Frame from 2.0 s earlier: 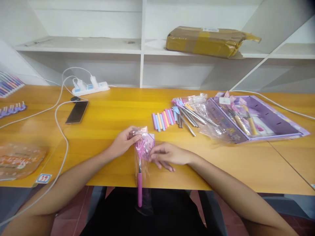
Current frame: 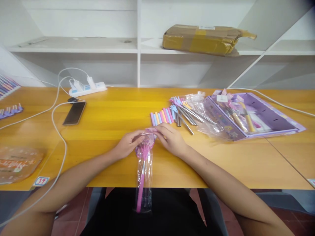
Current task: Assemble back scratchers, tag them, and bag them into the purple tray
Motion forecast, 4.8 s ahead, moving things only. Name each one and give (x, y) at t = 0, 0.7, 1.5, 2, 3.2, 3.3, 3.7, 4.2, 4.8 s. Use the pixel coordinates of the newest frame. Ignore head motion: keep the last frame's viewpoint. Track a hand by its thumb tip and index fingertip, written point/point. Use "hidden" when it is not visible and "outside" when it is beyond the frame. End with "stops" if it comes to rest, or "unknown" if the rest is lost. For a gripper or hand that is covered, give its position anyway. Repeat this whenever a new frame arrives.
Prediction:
left hand: (145, 138)/(150, 134) (145, 138)/(150, 137) (144, 138)/(147, 128) (144, 139)/(149, 131) (142, 138)/(145, 135) (142, 139)/(146, 136) (144, 138)/(144, 140) (142, 138)/(141, 141) (144, 146)/(142, 139)
right hand: (156, 134)/(150, 129) (158, 133)/(148, 127) (156, 134)/(149, 132) (157, 134)/(149, 131) (156, 147)/(145, 142) (156, 147)/(145, 142) (155, 149)/(145, 148) (157, 145)/(147, 145) (149, 158)/(144, 155)

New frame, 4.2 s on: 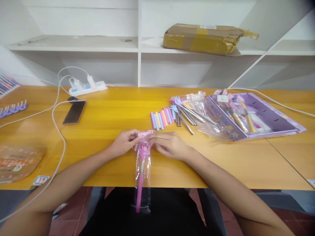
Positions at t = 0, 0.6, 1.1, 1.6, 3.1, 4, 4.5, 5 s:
pink back scratcher in clear bag: (143, 172) (149, 169) (184, 116) hidden (248, 111) stops
telescopic back scratcher with purple claw: hidden hidden hidden hidden hidden (142, 116) (151, 120) (175, 127)
purple handle grip: hidden hidden hidden hidden hidden hidden (130, 133) (141, 140)
left hand: (143, 138)/(142, 140) (144, 146)/(143, 139) (134, 129)/(134, 122) (135, 130)/(138, 128) (136, 134)/(138, 134) (137, 135)/(137, 135) (133, 128)/(134, 133) (142, 142)/(141, 147)
right hand: (157, 145)/(147, 145) (149, 157)/(144, 154) (172, 126)/(169, 123) unknown

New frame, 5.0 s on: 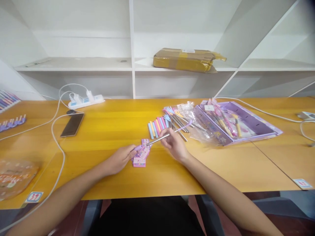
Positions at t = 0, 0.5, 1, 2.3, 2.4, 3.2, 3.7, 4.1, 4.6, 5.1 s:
telescopic back scratcher with purple claw: (167, 136) (164, 139) (162, 138) (158, 137) (158, 137) (157, 134) (152, 137) (152, 138) (152, 140) (151, 142)
purple handle grip: (137, 149) (138, 149) (135, 147) (135, 148) (135, 148) (132, 142) (127, 141) (127, 142) (128, 143) (130, 145)
left hand: (138, 151)/(137, 156) (137, 151)/(139, 154) (135, 149)/(137, 152) (135, 150)/(135, 154) (135, 150)/(135, 154) (134, 145)/(132, 148) (130, 142)/(124, 139) (129, 142)/(123, 142) (131, 144)/(125, 143) (133, 146)/(127, 145)
right hand: (168, 129)/(160, 137) (163, 133)/(155, 142) (165, 134)/(154, 139) (174, 123)/(173, 130) (174, 123)/(173, 131) (175, 123)/(174, 125) (168, 128)/(170, 134) (166, 130)/(168, 137) (166, 133)/(167, 139) (163, 135)/(163, 141)

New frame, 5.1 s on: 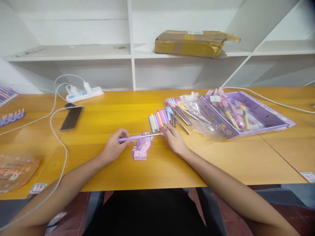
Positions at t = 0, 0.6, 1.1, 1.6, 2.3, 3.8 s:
telescopic back scratcher with purple claw: (152, 135) (153, 137) (153, 138) (149, 131) (154, 136) (169, 116)
purple handle grip: (130, 138) (133, 140) (137, 141) (129, 134) (133, 138) (109, 128)
left hand: (133, 140)/(127, 138) (136, 141)/(131, 140) (138, 143)/(133, 144) (131, 135)/(129, 132) (129, 140)/(126, 143) (106, 131)/(106, 134)
right hand: (164, 128)/(165, 134) (163, 131)/(163, 136) (162, 131)/(163, 137) (158, 127)/(159, 125) (174, 135)/(165, 136) (213, 111)/(212, 117)

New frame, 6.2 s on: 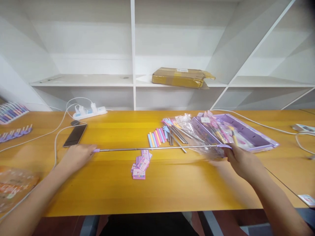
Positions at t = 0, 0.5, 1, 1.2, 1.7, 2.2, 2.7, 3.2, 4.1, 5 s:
telescopic back scratcher with purple claw: (160, 148) (151, 139) (147, 142) (147, 145) (146, 143) (157, 146) (168, 148) (170, 144) (144, 136) (151, 145)
purple handle grip: (95, 151) (128, 143) (134, 144) (134, 145) (132, 143) (94, 146) (98, 151) (105, 148) (135, 144) (146, 158)
clear plastic sleeve bag: hidden hidden hidden hidden hidden hidden hidden hidden (197, 137) (150, 140)
left hand: (93, 149)/(90, 154) (123, 144)/(121, 146) (130, 143)/(129, 146) (128, 144)/(128, 147) (129, 143)/(127, 145) (91, 144)/(88, 148) (100, 155)/(100, 150) (105, 150)/(108, 148) (138, 142)/(137, 142) (155, 163)/(156, 155)
right hand: (226, 149)/(225, 153) (178, 139)/(177, 138) (164, 145)/(163, 146) (162, 148)/(161, 149) (161, 143)/(156, 141) (225, 148)/(221, 142) (240, 148)/(240, 152) (236, 141)/(236, 146) (193, 130)/(198, 128) (154, 156)/(148, 148)

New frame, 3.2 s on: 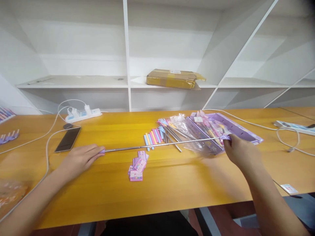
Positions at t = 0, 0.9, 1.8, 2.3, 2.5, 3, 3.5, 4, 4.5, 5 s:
telescopic back scratcher with purple claw: (166, 144) (140, 137) (148, 146) (145, 142) (148, 145) (164, 140) (149, 147) (155, 145) (152, 148) (148, 150)
purple handle grip: (101, 151) (131, 145) (143, 159) (139, 154) (142, 155) (167, 157) hidden hidden hidden hidden
clear plastic sleeve bag: hidden (191, 136) (146, 141) (146, 161) (145, 160) (126, 145) (118, 146) (119, 143) (118, 142) (123, 133)
left hand: (101, 153)/(103, 151) (134, 143)/(134, 144) (151, 164)/(153, 155) (142, 152)/(140, 158) (144, 156)/(141, 165) (128, 144)/(130, 152) (140, 149)/(140, 152) (134, 142)/(133, 144) (137, 144)/(136, 144) (141, 148)/(142, 148)
right hand: (227, 139)/(227, 143) (187, 129)/(192, 128) (150, 156)/(145, 149) (154, 146)/(152, 146) (147, 151)/(145, 151) (162, 133)/(162, 141) (153, 147)/(152, 150) (156, 147)/(156, 151) (154, 149)/(154, 154) (148, 151)/(146, 145)

